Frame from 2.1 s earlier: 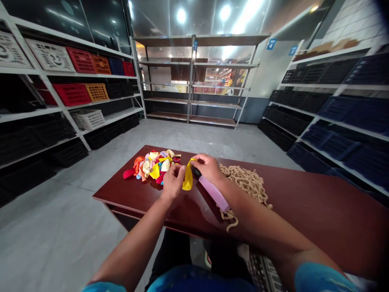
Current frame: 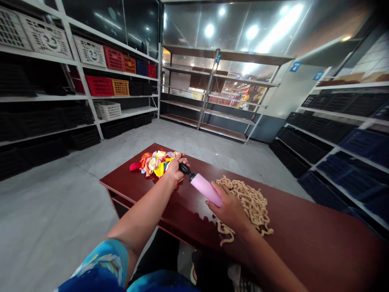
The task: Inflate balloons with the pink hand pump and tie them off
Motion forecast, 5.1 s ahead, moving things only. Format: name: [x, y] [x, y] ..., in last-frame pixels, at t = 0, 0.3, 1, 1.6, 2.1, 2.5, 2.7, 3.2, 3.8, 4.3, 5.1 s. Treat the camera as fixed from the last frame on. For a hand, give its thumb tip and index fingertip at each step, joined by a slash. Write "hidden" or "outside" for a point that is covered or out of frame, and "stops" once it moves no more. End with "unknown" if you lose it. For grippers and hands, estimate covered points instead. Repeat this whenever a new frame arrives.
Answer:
yellow balloon with cartoon print: [168, 165] [166, 162] [161, 166] [147, 145] [157, 153] [150, 143] [157, 149] [152, 143] [163, 148] [145, 144] [141, 142]
pink hand pump: [203, 187] [202, 181] [216, 179] [220, 177] [207, 176] [223, 175] [221, 176] [220, 176] [211, 177] [223, 175] [223, 175]
left hand: [181, 152]/[183, 155] [179, 150]/[182, 152] [180, 156]/[178, 155] [173, 153]/[168, 153] [182, 158]/[178, 161] [175, 151]/[171, 152] [181, 153]/[178, 157] [180, 151]/[176, 153] [189, 159]/[184, 161] [174, 151]/[170, 154] [172, 151]/[167, 153]
right hand: [210, 200]/[212, 182] [208, 196]/[210, 177] [222, 187]/[225, 179] [226, 184]/[228, 177] [217, 181]/[216, 175] [230, 182]/[231, 175] [228, 182]/[229, 176] [227, 182]/[228, 174] [220, 184]/[219, 178] [229, 181]/[231, 174] [231, 180]/[233, 173]

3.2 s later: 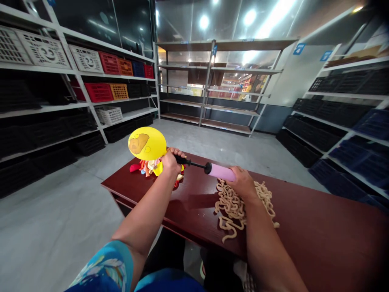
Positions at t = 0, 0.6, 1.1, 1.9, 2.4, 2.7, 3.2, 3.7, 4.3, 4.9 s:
yellow balloon with cartoon print: [147, 144] [158, 148] [140, 145] [136, 144] [154, 143] [133, 138] [155, 141] [133, 140] [132, 141] [150, 141]
pink hand pump: [219, 172] [210, 174] [222, 171] [222, 171] [209, 173] [223, 170] [208, 174] [217, 173] [216, 173] [205, 175]
left hand: [176, 150]/[172, 152] [186, 157]/[181, 159] [171, 150]/[166, 153] [168, 150]/[163, 152] [182, 154]/[178, 158] [168, 148]/[163, 150] [183, 154]/[179, 159] [170, 150]/[165, 153] [170, 150]/[166, 153] [180, 155]/[176, 159]
right hand: [228, 178]/[228, 170] [220, 180]/[219, 173] [230, 176]/[232, 169] [232, 175]/[233, 168] [220, 179]/[220, 170] [233, 175]/[234, 167] [218, 179]/[217, 171] [226, 178]/[227, 171] [225, 179]/[225, 170] [216, 180]/[217, 173]

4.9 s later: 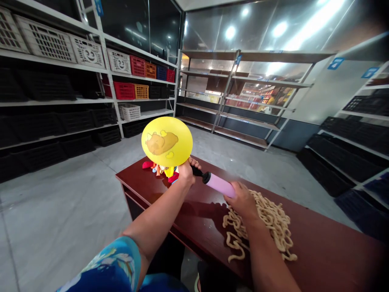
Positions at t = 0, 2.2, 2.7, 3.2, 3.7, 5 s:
yellow balloon with cartoon print: [167, 141] [146, 135] [155, 134] [160, 143] [146, 131] [168, 139]
left hand: [194, 160]/[190, 163] [178, 153]/[173, 156] [184, 154]/[180, 156] [191, 159]/[187, 163] [180, 150]/[175, 153] [199, 161]/[195, 163]

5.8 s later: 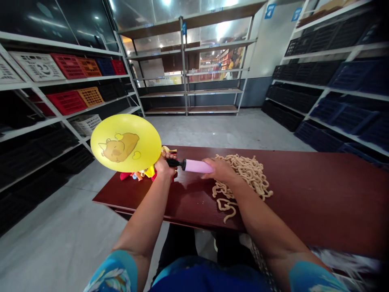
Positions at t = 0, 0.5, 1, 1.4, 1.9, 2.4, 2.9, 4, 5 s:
yellow balloon with cartoon print: [126, 143] [106, 141] [172, 141] [195, 143] [189, 141] [203, 148] [200, 142] [190, 144] [193, 146]
pink hand pump: [194, 166] [197, 169] [201, 175] stops
short piece of beige rope: hidden hidden hidden hidden hidden hidden hidden [248, 158] [205, 176]
left hand: [168, 153]/[164, 156] [152, 159]/[149, 159] [193, 172]/[189, 174] [204, 179]/[205, 180] unknown
right hand: [204, 176]/[204, 162] [206, 178]/[206, 167] [190, 175]/[190, 171] [193, 184]/[194, 187] [195, 178]/[191, 176] [196, 180]/[197, 187] [198, 179]/[196, 176] [248, 160]/[246, 161] [206, 179]/[202, 177]

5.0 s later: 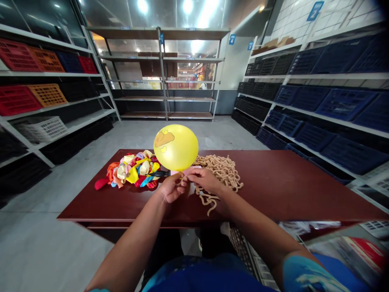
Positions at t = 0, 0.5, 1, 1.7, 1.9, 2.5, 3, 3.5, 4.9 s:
yellow balloon with cartoon print: [176, 148] [183, 148] [175, 143] [183, 139] [191, 142] [169, 147] [173, 146] stops
short piece of beige rope: [187, 175] [185, 174] [158, 165] [160, 174] [160, 174] [178, 169] [183, 177] [183, 174] [182, 177]
left hand: [184, 175]/[183, 176] [186, 174]/[184, 176] [184, 171]/[180, 169] [192, 165]/[191, 162] [187, 165]/[186, 162] [178, 168]/[180, 173] [180, 171]/[182, 176] [182, 167]/[185, 174] [180, 171]/[182, 177]
right hand: [188, 177]/[185, 176] [190, 172]/[191, 172] [159, 158]/[157, 152] [180, 171]/[174, 168] [179, 170]/[176, 169] [183, 174]/[181, 173] [180, 170]/[183, 170] [186, 168]/[187, 169] [183, 170]/[182, 172]

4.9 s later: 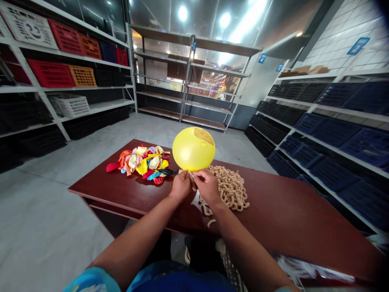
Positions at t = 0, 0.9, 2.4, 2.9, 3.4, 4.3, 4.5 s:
yellow balloon with cartoon print: [194, 149] [185, 149] [206, 133] [208, 134] hidden hidden hidden
short piece of beige rope: [193, 181] [203, 175] [206, 161] [212, 149] hidden hidden hidden
uninflated yellow balloon: hidden hidden hidden [143, 156] [170, 173] [187, 170] [185, 167]
left hand: [191, 174]/[191, 180] [203, 177]/[199, 186] [152, 159]/[148, 157] [139, 152]/[141, 154] [166, 162]/[172, 163] [185, 167]/[200, 181] [176, 169]/[186, 170]
right hand: [195, 174]/[193, 176] [206, 166]/[204, 167] [209, 152]/[209, 152] [198, 156]/[201, 152] [180, 170]/[174, 169] [190, 161]/[189, 162] [193, 159]/[190, 159]

